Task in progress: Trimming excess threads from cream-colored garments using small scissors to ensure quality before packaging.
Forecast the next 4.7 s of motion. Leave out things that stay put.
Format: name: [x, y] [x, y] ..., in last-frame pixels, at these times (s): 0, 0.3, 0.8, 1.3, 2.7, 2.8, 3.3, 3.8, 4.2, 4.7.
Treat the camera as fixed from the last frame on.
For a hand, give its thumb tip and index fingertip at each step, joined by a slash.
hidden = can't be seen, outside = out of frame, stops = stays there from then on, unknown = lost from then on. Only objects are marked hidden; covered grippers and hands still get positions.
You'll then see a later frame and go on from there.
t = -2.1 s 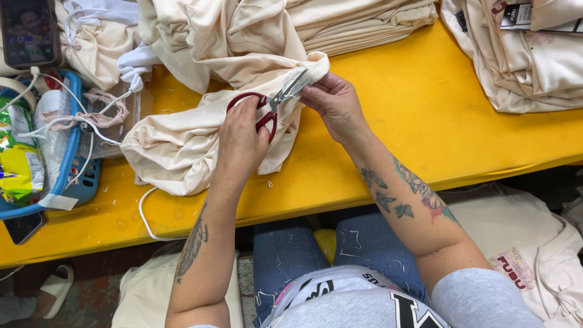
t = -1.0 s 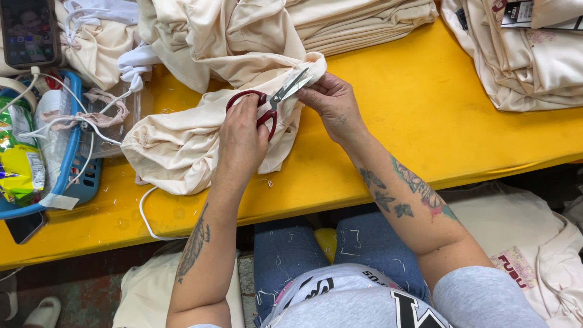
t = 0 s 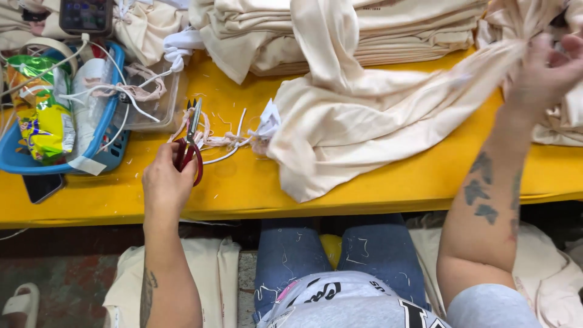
red-handled scissors: [190, 138] [215, 135] [213, 139] [213, 139] [214, 139] [214, 139] [272, 132] [297, 130] [293, 128] [321, 118]
cream T-shirt: [355, 118] [342, 124] [352, 117] [349, 123] [339, 118] [332, 119] [338, 115] [350, 115] [351, 109] [358, 103]
left hand: [192, 161]/[182, 148] [217, 141]/[208, 137] [321, 97]/[302, 76] [274, 86]/[269, 75] [210, 156]/[202, 141] [210, 156]/[201, 145] [256, 155]/[256, 122] [274, 147]/[285, 120] [273, 147]/[280, 123] [314, 136]/[309, 117]
right hand: [536, 36]/[550, 36] [330, 56]/[360, 34] [360, 117]/[356, 115] [390, 94]/[370, 94] [335, 116]/[364, 87] [334, 116]/[362, 87] [333, 120]/[357, 90] [331, 121]/[358, 88] [332, 119]/[359, 89] [341, 113]/[359, 89]

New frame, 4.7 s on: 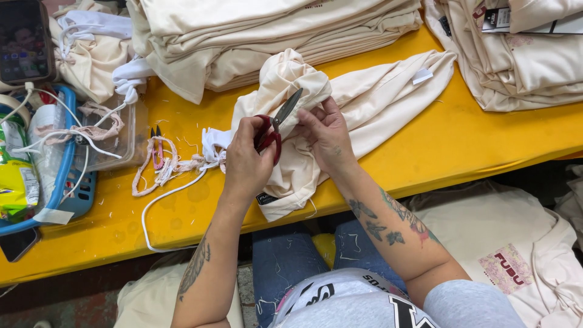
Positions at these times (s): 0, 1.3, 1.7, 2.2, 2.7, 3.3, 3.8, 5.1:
red-handled scissors: [274, 123] [269, 134] [270, 134] [257, 120] [272, 107] [267, 110] [262, 110] [168, 114]
cream T-shirt: [312, 100] [308, 106] [309, 107] [304, 106] [309, 104] [307, 103] [304, 117] [283, 121]
left hand: [274, 141]/[264, 124] [254, 158]/[254, 129] [252, 158]/[253, 131] [271, 137]/[258, 122] [286, 119]/[271, 109] [284, 123]/[270, 112] [267, 126]/[247, 110] [195, 113]/[187, 112]
right hand: [296, 113]/[311, 87] [303, 111]/[315, 88] [303, 113]/[314, 90] [296, 114]/[302, 101] [291, 117]/[300, 102] [300, 108]/[301, 103] [336, 93]/[313, 87] [279, 146]/[273, 146]

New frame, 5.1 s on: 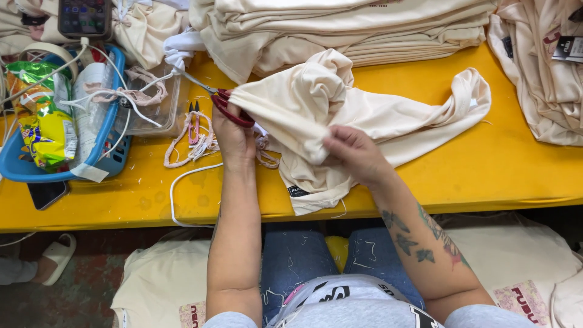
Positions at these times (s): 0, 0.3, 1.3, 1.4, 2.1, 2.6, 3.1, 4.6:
red-handled scissors: [215, 92] [283, 105] [277, 106] [293, 114] [299, 117] [297, 117] [192, 107] [273, 103]
cream T-shirt: [328, 118] [337, 113] [337, 114] [335, 114] [336, 115] [336, 115] [327, 118] [337, 139]
left hand: [240, 96]/[232, 93] [284, 118]/[272, 107] [302, 114]/[287, 103] [318, 130]/[302, 113] [319, 132]/[306, 119] [320, 131]/[305, 116] [220, 115]/[212, 101] [273, 116]/[259, 103]
right hand: [324, 143]/[317, 141] [364, 108]/[363, 84] [334, 126]/[352, 94] [334, 126]/[350, 96] [325, 128]/[340, 95] [324, 131]/[342, 96] [365, 97]/[365, 96] [428, 104]/[427, 103]

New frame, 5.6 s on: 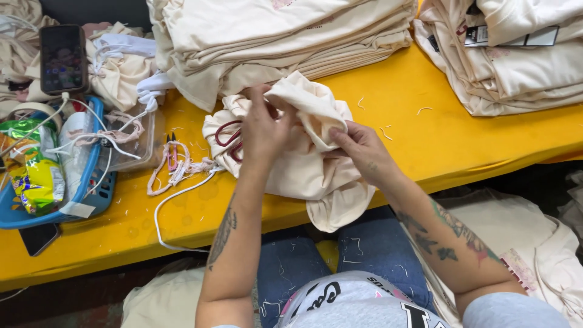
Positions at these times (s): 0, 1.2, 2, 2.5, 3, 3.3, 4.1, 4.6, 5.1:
cream T-shirt: [301, 150] [299, 152] [298, 153] [308, 153] [308, 156] [299, 153] [299, 152] [293, 150] [288, 158]
left hand: [289, 108]/[271, 89] [269, 143]/[266, 130] [269, 137]/[261, 125] [310, 138]/[307, 132] [300, 132]/[306, 135] [285, 126]/[279, 112] [247, 121]/[265, 140] [242, 103]/[274, 127] [265, 175]/[260, 162]
right hand: [326, 136]/[322, 136] [356, 100]/[343, 95] [336, 118]/[340, 105] [319, 143]/[339, 114] [320, 137]/[335, 114] [321, 134]/[334, 115] [376, 105]/[362, 130] [316, 173]/[312, 169] [293, 143]/[292, 133]

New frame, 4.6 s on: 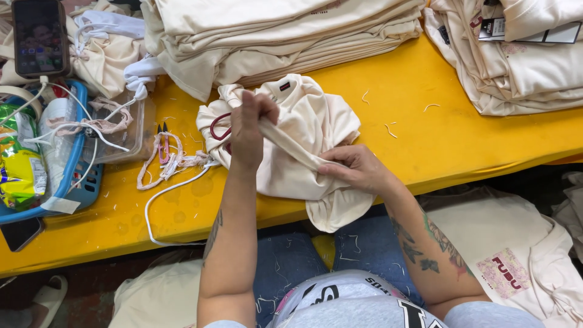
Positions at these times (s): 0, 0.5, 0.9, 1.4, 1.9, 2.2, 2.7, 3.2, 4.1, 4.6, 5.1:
red-handled scissors: [235, 125] [235, 125] [235, 125] [235, 125] [251, 118] [253, 121] [223, 123] [300, 134] [299, 129] [297, 130] [299, 116]
cream T-shirt: [296, 146] [292, 155] [279, 152] [304, 149] [291, 147] [293, 148] [294, 147] [303, 153] stops
left hand: [243, 93]/[277, 120] [268, 174]/[263, 160] [335, 172]/[302, 150] [296, 131]/[294, 129] [242, 123]/[238, 112] [240, 142]/[230, 126] [223, 149]/[212, 135] [271, 158]/[276, 123] [268, 151]/[276, 122] [267, 151]/[273, 127] [278, 144]/[275, 113]
right hand: [320, 170]/[316, 165] [298, 139]/[297, 128] [275, 120]/[282, 126] [368, 72]/[362, 57] [348, 111]/[354, 92] [339, 109]/[336, 101] [326, 115]/[328, 103] [325, 118]/[328, 105] [321, 119]/[322, 108] [332, 110]/[331, 102] [335, 107]/[335, 97]

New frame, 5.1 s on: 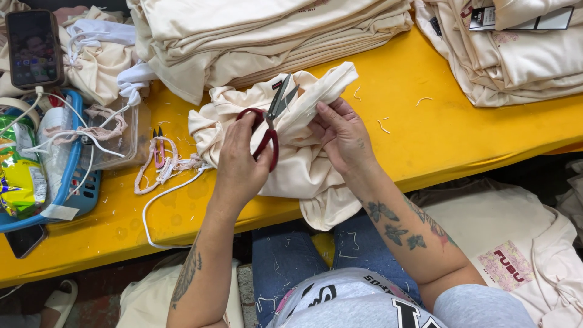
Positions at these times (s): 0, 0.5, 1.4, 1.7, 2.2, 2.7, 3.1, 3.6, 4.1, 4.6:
red-handled scissors: [269, 118] [276, 125] [274, 125] [276, 126] [273, 128] [270, 129] [269, 129] [268, 131] stops
left hand: [265, 145]/[259, 114] [272, 146]/[266, 126] [264, 151]/[262, 121] [263, 151]/[263, 123] [257, 153]/[260, 129] [260, 156]/[259, 126] [259, 155]/[257, 125] [256, 155]/[256, 133] [255, 158]/[253, 129] [256, 159]/[252, 130]
right hand: [320, 105]/[320, 95] [318, 103]/[314, 96] [304, 114]/[305, 97] [302, 114]/[303, 98] [312, 104]/[309, 91] [300, 112]/[300, 94] [292, 117]/[293, 99] [294, 113]/[294, 98] [296, 107]/[292, 90] [287, 117]/[286, 97]

